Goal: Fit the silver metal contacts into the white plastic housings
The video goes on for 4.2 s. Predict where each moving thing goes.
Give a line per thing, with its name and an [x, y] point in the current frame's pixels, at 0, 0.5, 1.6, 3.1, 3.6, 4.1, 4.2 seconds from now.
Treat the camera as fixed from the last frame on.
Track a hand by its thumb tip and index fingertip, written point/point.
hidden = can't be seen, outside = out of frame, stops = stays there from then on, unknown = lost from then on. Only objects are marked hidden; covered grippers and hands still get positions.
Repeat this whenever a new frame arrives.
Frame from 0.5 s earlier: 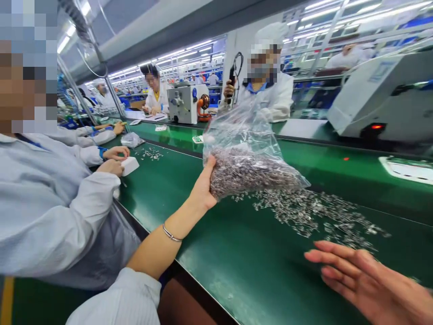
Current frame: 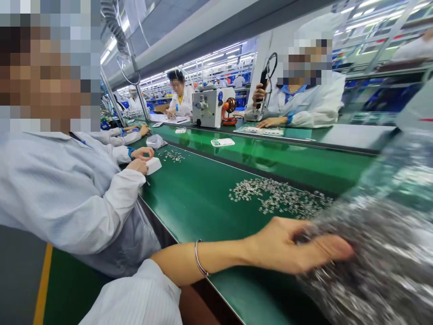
clear zip bag of metal contacts: [379, 239] outside outside hidden hidden hidden hidden
left hand: [348, 243]/[350, 249] [342, 285]/[340, 261] [334, 285]/[333, 262] [355, 257]/[345, 253] [345, 246]/[332, 247] [371, 288]/[350, 279] [367, 288]/[347, 280]

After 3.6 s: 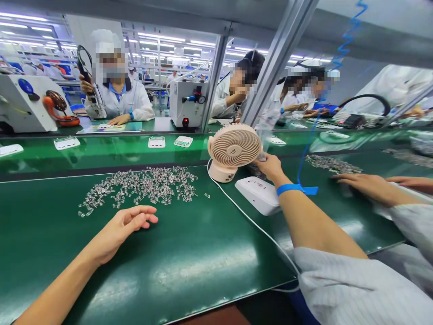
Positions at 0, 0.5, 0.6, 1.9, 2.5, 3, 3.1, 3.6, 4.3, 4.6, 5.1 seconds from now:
clear zip bag of metal contacts: [262, 144] [254, 174] stops
white plastic housing: [258, 194] [254, 203] [261, 207] [187, 245] [165, 226] [166, 232] [165, 232] [161, 231] stops
small silver metal contact: hidden hidden hidden hidden [188, 210] [183, 216] [181, 220] stops
left hand: [150, 211]/[156, 211] [162, 227]/[164, 224] [162, 228]/[165, 225] [179, 310]/[192, 268] [212, 268]/[206, 233] [191, 255]/[188, 236] [191, 255]/[189, 235] [192, 255]/[190, 231] [193, 253]/[189, 231] [192, 254]/[189, 231] [191, 256]/[187, 232]
right hand: [251, 157]/[255, 155] [258, 200]/[268, 187] [266, 204]/[278, 192] [212, 200]/[205, 201] [190, 208]/[193, 211] [187, 216]/[186, 222] [186, 218]/[184, 225] [186, 217]/[184, 225] [192, 226]/[182, 225] [190, 228]/[182, 227] [184, 221]/[182, 219]

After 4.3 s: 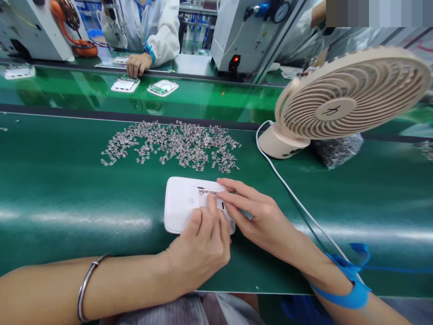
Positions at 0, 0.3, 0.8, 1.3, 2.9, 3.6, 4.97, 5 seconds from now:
white plastic housing: [198, 206] [198, 206] [196, 204] [140, 217] [38, 186] stops
white plastic housing: hidden hidden hidden hidden [377, 201] [229, 224] [207, 228] [207, 220]
left hand: [224, 230]/[223, 205] [222, 231]/[223, 205] [221, 233]/[220, 207] [173, 216]/[164, 219] [241, 285]/[260, 263] [245, 279]/[263, 249] [214, 216]/[227, 187] [209, 209]/[219, 179]
right hand: [229, 202]/[214, 197] [226, 204]/[214, 199] [218, 193]/[215, 190] [219, 188]/[217, 188] [355, 208]/[403, 214] [255, 202]/[249, 177] [258, 166]/[261, 166] [257, 167]/[260, 168]

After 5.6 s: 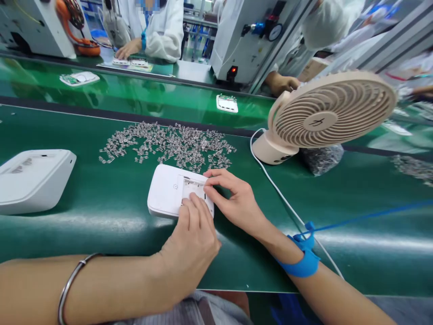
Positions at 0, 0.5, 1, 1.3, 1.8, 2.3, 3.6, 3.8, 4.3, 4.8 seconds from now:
white plastic housing: [181, 193] [180, 192] [181, 193] [180, 193] [181, 193] [181, 192] [41, 195] stops
white plastic housing: hidden [354, 201] [354, 201] [354, 201] [354, 201] [354, 201] [247, 218] [237, 220] [220, 214] [220, 214]
left hand: [212, 232]/[204, 199] [213, 231]/[206, 196] [218, 232]/[204, 198] [219, 232]/[204, 197] [218, 231]/[205, 197] [217, 228]/[205, 195] [145, 169]/[118, 149] [162, 165]/[135, 142] [185, 161]/[187, 145] [184, 170]/[190, 158]
right hand: [207, 186]/[204, 190] [204, 182]/[199, 188] [213, 189]/[200, 187] [209, 193]/[197, 190] [208, 191]/[197, 190] [201, 184]/[197, 180] unknown

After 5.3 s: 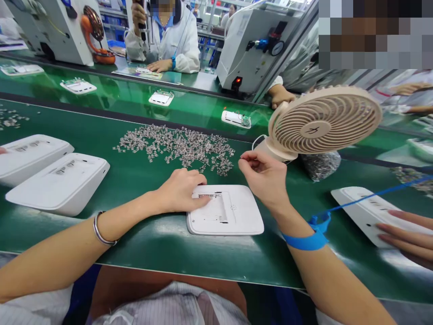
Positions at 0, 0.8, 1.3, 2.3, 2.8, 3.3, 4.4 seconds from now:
white plastic housing: [225, 209] [215, 184] [195, 188] [192, 187] [193, 187] [194, 187] [54, 177]
small silver metal contact: [240, 158] [236, 171] [215, 181] [211, 182] [210, 182] [212, 184] hidden
left hand: [208, 196]/[205, 188] [210, 206]/[213, 193] [217, 214]/[214, 199] [215, 215]/[214, 196] [213, 215]/[214, 195] [211, 214]/[216, 194] [135, 170]/[125, 165]
right hand: [241, 161]/[240, 160] [240, 170]/[244, 172] [218, 182]/[215, 186] [219, 192]/[210, 186] [219, 192]/[210, 186] [215, 185]/[212, 177] [208, 183]/[205, 187]

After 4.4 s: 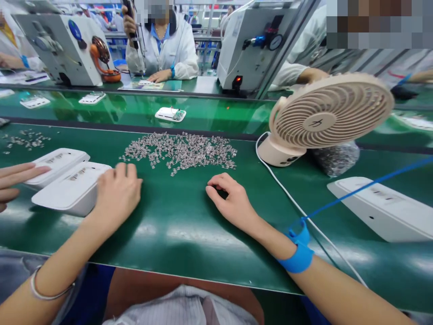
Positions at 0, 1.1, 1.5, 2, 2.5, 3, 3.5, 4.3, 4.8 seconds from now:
white plastic housing: [73, 187] [83, 188] stops
white plastic housing: [382, 209] [382, 209] [382, 209] [385, 202] [384, 205] [382, 214] [281, 188] [218, 190] [195, 202]
small silver metal contact: hidden hidden hidden hidden hidden hidden hidden [236, 170] [225, 175]
left hand: [139, 177]/[131, 173] [202, 199]/[205, 205] [205, 205]/[210, 203] [207, 214]/[211, 203] [205, 212]/[206, 205] [207, 215]/[205, 210] [208, 213]/[209, 204] [217, 231]/[201, 196] [219, 234]/[206, 199]
right hand: [209, 186]/[207, 190] [204, 199]/[201, 201] [203, 205]/[202, 204] [335, 187]/[326, 188] [355, 207]/[344, 207] [349, 209]/[343, 210] [285, 207]/[277, 204] [235, 172]/[233, 173] [227, 179]/[223, 182]

